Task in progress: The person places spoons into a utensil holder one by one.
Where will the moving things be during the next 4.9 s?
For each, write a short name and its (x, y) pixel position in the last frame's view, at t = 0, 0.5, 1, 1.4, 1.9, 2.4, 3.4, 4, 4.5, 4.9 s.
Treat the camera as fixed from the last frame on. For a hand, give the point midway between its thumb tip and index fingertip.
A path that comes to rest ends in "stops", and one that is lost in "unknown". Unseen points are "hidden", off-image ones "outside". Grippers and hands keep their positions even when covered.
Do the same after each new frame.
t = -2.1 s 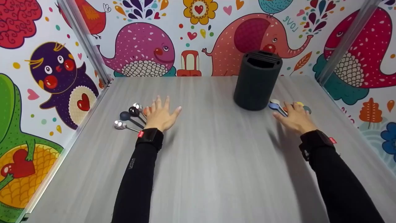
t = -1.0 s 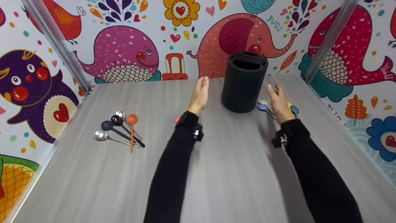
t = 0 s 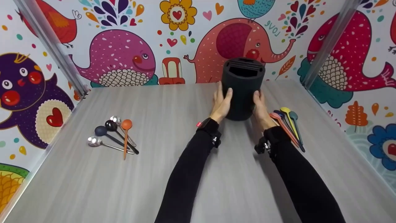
dark green utensil holder: (241, 90) (234, 99) (216, 111) (211, 117) (211, 119) (209, 119) (213, 120) stops
pink plastic spoon: (285, 127) (285, 127) (285, 127) (285, 127) (285, 127) (285, 127) (285, 127) (285, 127) (285, 127) (259, 125)
light blue plastic spoon: (266, 124) (266, 124) (266, 124) (266, 124) (266, 124) (266, 124) (266, 124) (266, 124) (266, 124) (256, 123)
left hand: (224, 87) (213, 94) (194, 102) (186, 108) (185, 109) (187, 99) (194, 96) stops
right hand: (258, 93) (254, 96) (237, 107) (234, 113) (234, 115) (233, 115) (233, 117) (275, 106) (269, 118) (266, 121)

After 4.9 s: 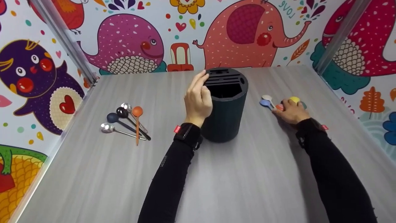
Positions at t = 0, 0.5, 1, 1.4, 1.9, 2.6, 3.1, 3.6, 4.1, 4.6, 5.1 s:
shiny blue metal spoon: hidden hidden hidden hidden hidden (293, 100) (268, 63) (243, 73) (242, 76) (241, 79) (241, 82)
teal plastic spoon: (304, 105) (292, 114) hidden hidden hidden (304, 126) stops
pink plastic spoon: (280, 108) (269, 118) (291, 141) stops
yellow plastic spoon: (295, 100) (284, 109) (288, 117) stops
light blue plastic spoon: (271, 108) (258, 119) stops
off-white plastic spoon: (273, 105) (262, 117) stops
orange plastic spoon: hidden (275, 126) (289, 142) stops
right hand: (277, 108) (268, 115) (270, 113) (271, 116) (277, 114) (280, 72) (274, 23) (237, 46) (230, 67) (231, 68) (268, 50)

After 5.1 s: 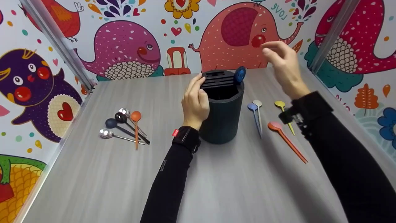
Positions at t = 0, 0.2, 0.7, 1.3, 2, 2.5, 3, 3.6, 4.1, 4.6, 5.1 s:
teal plastic spoon: (301, 124) (301, 124) hidden hidden hidden hidden hidden (278, 98) (261, 75) (236, 80) (232, 91)
yellow plastic spoon: (286, 116) (286, 116) (286, 116) (286, 116) (283, 111) (279, 108) (269, 124) stops
right hand: (262, 51) (270, 58) (284, 96) (285, 114) (286, 117) (286, 110) (283, 98) (269, 74) (263, 47) (240, 48) (230, 66)

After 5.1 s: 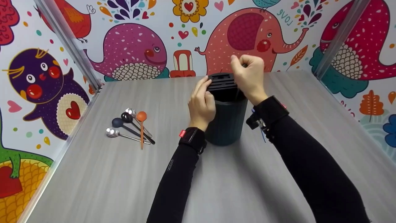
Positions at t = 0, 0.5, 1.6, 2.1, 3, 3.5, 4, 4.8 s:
teal plastic spoon: (238, 93) (230, 99) stops
pink plastic spoon: (292, 144) (292, 144) (292, 144) (292, 144) (292, 144) hidden hidden (285, 115)
right hand: (237, 69) (231, 71) (269, 77) (272, 106) (270, 129) (272, 127) (275, 124) (278, 89)

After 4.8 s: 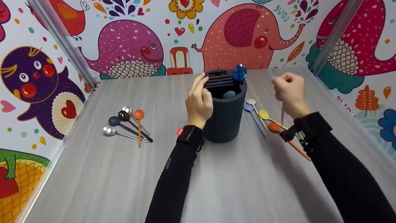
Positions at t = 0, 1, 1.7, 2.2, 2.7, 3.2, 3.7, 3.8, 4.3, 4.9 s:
pink plastic spoon: (283, 111) (262, 72) (240, 88) (237, 90) (235, 93) stops
yellow plastic spoon: (277, 123) (277, 123) (277, 123) (277, 123) (277, 123) (277, 123) (277, 123) (277, 123) (277, 123) (263, 113)
right hand: (275, 85) (266, 38) (242, 62) (235, 75) (232, 76) (245, 71) (261, 74) (261, 76) (265, 92) (260, 114)

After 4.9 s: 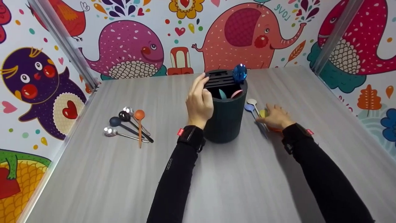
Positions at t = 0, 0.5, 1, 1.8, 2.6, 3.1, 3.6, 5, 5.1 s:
yellow plastic spoon: (263, 113) (266, 111) (268, 101) (270, 92) (264, 72) (249, 75) (243, 75) (232, 91) (232, 91)
right hand: (261, 114) (264, 115) (264, 104) (262, 84) (268, 50) (249, 58) (234, 76) (256, 74) (257, 76)

